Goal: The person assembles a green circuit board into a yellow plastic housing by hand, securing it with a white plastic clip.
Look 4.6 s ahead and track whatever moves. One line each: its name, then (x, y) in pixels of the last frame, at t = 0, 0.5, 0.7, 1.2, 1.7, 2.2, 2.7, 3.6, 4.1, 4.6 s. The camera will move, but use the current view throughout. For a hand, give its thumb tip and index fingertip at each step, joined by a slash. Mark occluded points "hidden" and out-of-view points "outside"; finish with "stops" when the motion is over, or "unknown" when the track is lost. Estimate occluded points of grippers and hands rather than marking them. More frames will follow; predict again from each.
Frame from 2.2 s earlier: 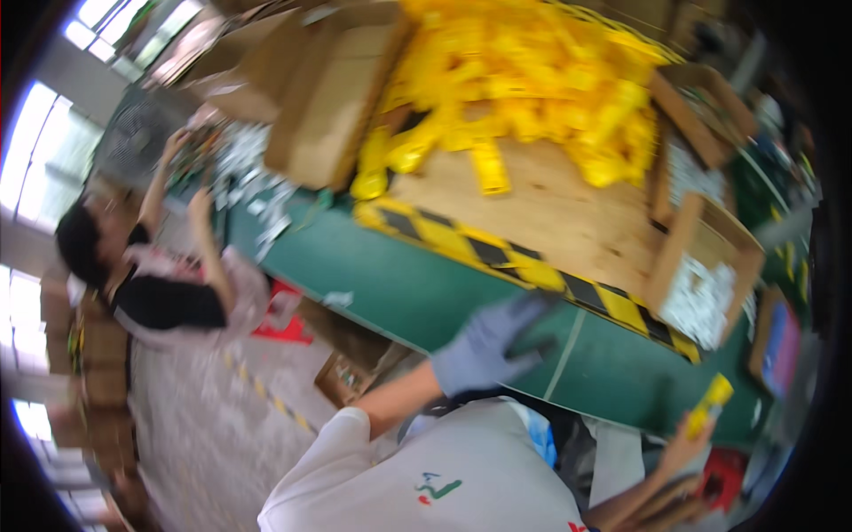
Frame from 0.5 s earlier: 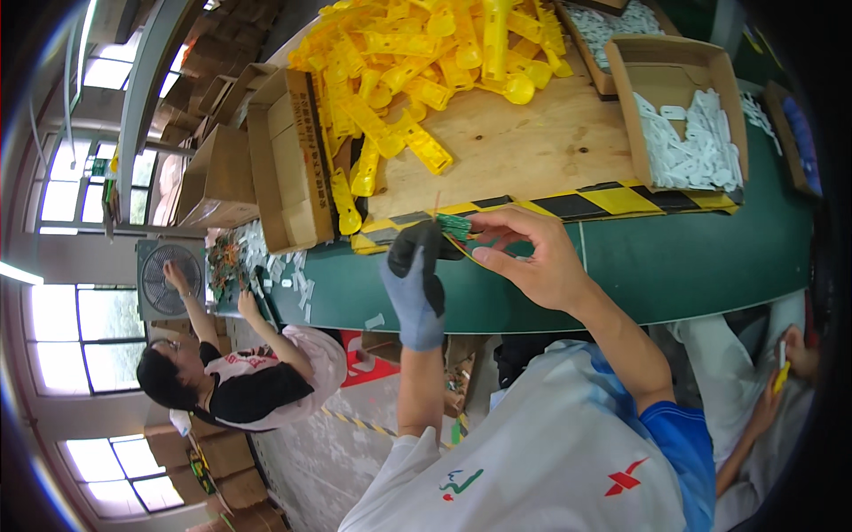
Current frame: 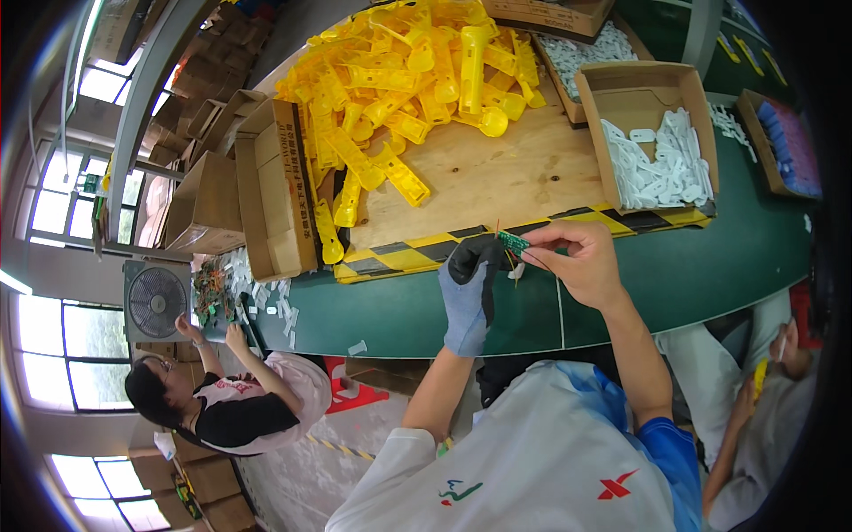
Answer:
green circuit board with wires: (513, 243) (507, 216) (495, 213) (509, 209) (537, 179) (524, 180) (524, 186) (507, 191) stops
yellow plastic housing: (403, 178) (403, 178) (393, 177) (499, 240) (514, 200) (520, 207) (523, 216) (521, 217) (512, 214) (513, 205)
left hand: (491, 251)/(493, 245) (458, 213)/(445, 201) (413, 180)/(377, 168) (499, 262)/(495, 233) (499, 187)/(517, 182) (504, 194)/(521, 191) (514, 202)/(521, 207) (508, 203)/(519, 203) (490, 197)/(517, 198) (505, 199)/(508, 184)
right hand: (529, 254)/(523, 239) (527, 223)/(528, 216) (515, 212)/(515, 206) (518, 215)/(518, 210) (544, 192)/(544, 185) (538, 193)/(538, 188) (533, 195)/(537, 189) (532, 202)/(535, 202) (606, 165)/(604, 160) (627, 151)/(631, 139)

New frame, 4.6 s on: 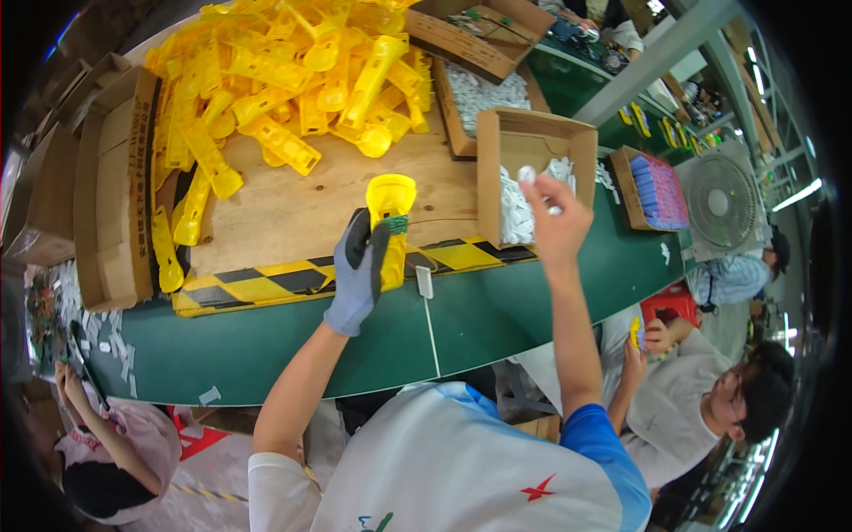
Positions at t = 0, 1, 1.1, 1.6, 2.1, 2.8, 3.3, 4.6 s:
green circuit board with wires: (395, 225) (391, 217) (385, 219) (390, 225) (389, 230) (616, 254) hidden hidden
yellow plastic housing: (393, 234) (388, 235) (384, 236) (389, 242) (387, 247) (615, 257) (616, 254) hidden
white plastic clip: (527, 174) (405, 215) (398, 217) (398, 225) (396, 230) hidden hidden hidden
pile of yellow plastic housings: (286, 82) (286, 82) (286, 82) (286, 82) (286, 82) (286, 82) (286, 82) (295, 140)
left hand: (384, 227)/(386, 210) (383, 221)/(381, 204) (382, 224)/(370, 200) (382, 232)/(380, 212) (383, 241)/(384, 220) (232, 162)/(206, 146) (173, 149)/(154, 163) (212, 28)/(205, 36)
right hand: (516, 191)/(521, 180) (402, 230)/(398, 205) (397, 234)/(394, 207) (396, 244)/(392, 216) (400, 247)/(394, 221) (603, 266)/(622, 252) (580, 165)/(581, 136) (312, 22)/(321, 12)

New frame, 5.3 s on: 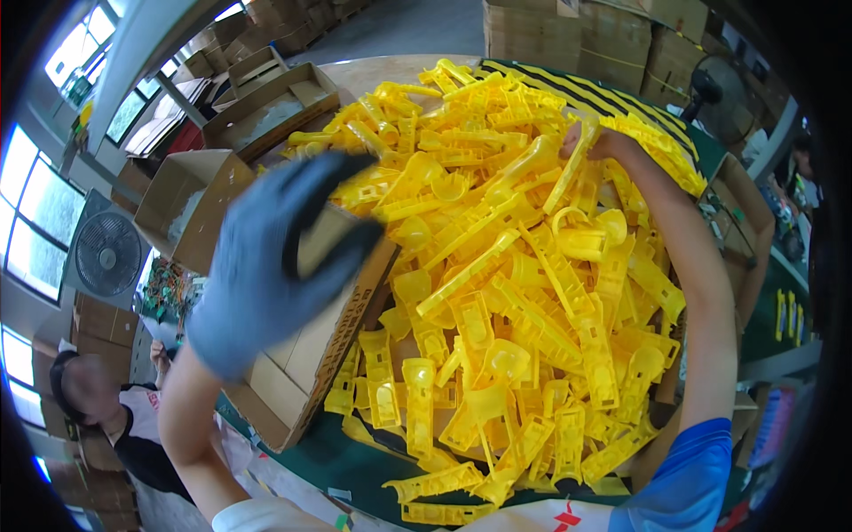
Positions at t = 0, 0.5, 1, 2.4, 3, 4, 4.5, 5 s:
pile of yellow plastic housings: (506, 273) (523, 273) (526, 321) stops
yellow plastic housing: (446, 513) (456, 504) (481, 501) outside hidden hidden hidden hidden
green circuit board with wires: hidden hidden hidden (301, 433) (299, 430) (622, 530) outside outside
left hand: (372, 237)/(368, 164) (436, 526)/(436, 498) (455, 494)/(456, 479) (320, 531)/(301, 524) (315, 438)/(293, 432) outside outside/(579, 523) (554, 527)/(558, 508)
right hand: (572, 153)/(565, 144) (642, 184)/(647, 158) outside (547, 483)/(551, 474) (557, 487)/(558, 483) outside/(581, 531) outside outside/(592, 528)

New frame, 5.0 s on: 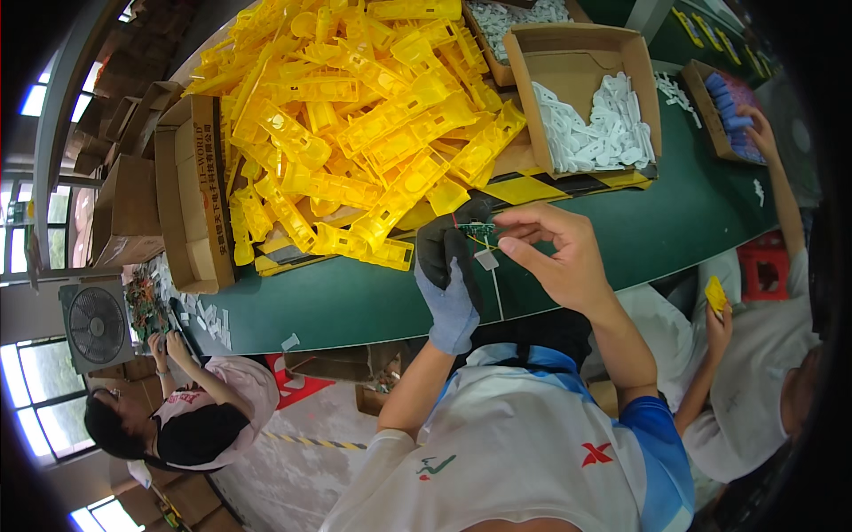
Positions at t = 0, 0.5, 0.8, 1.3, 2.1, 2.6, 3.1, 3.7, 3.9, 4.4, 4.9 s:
green circuit board with wires: (479, 230) (516, 221) (522, 245) (485, 224) (486, 195) (486, 203) (480, 206) (482, 210) (487, 206) (493, 219) (484, 219)
yellow plastic housing: (399, 199) (406, 193) (357, 214) (460, 228) (483, 215) (484, 225) (488, 225) (489, 228) (495, 225) (495, 239) (497, 236)
white plastic clip: hidden hidden hidden hidden hidden hidden hidden hidden hidden (594, 143) (579, 174)
left hand: (456, 241)/(452, 221) (399, 232)/(362, 201) (357, 246)/(302, 209) (394, 194)/(432, 177) (457, 212)/(472, 190) (463, 221)/(475, 200) (476, 219)/(471, 212) (475, 221)/(473, 216) (477, 222)/(471, 209) (493, 222)/(489, 209) (484, 227)/(472, 199)
right hand: (509, 242)/(505, 220) (530, 231)/(533, 217) (537, 247)/(539, 233) (500, 231)/(501, 214) (502, 196)/(504, 188) (499, 202)/(502, 195) (497, 207)/(496, 200) (498, 211)/(500, 209) (498, 212)/(502, 213) (590, 144)/(593, 136) (566, 179)/(565, 170)

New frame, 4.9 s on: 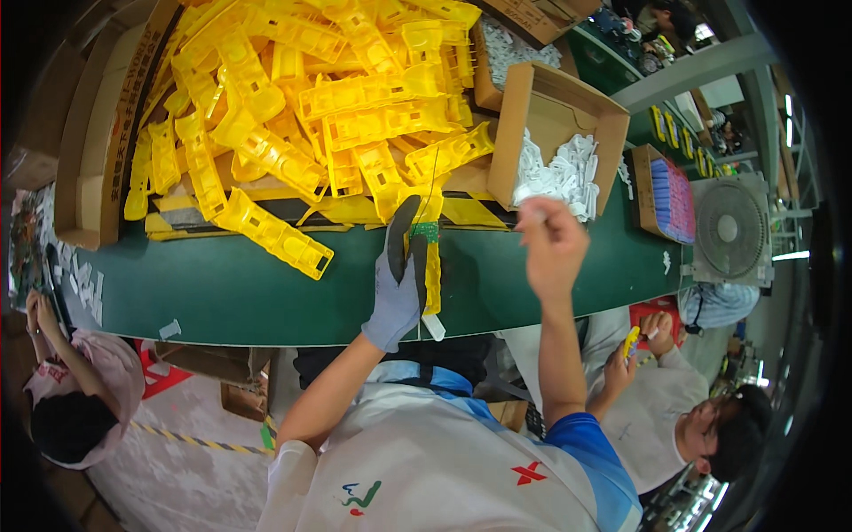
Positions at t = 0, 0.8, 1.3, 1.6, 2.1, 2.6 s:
green circuit board with wires: (425, 233) (431, 231) (435, 236) (438, 239) (443, 246) (494, 272)
yellow plastic housing: (427, 253) (433, 254) (434, 256) (435, 258) (437, 262) (495, 280)
white plastic clip: (532, 213) (455, 242) (447, 235) (447, 238) (450, 246) hidden
left hand: (423, 241)/(413, 208) (425, 242)/(423, 211) (429, 249)/(423, 220) (433, 251)/(426, 229) (434, 254)/(432, 233) (501, 300)/(490, 246)
right hand: (519, 214)/(519, 205) (448, 239)/(449, 240) (441, 253)/(443, 222) (441, 257)/(445, 223) (445, 258)/(449, 231) (491, 301)/(515, 250)

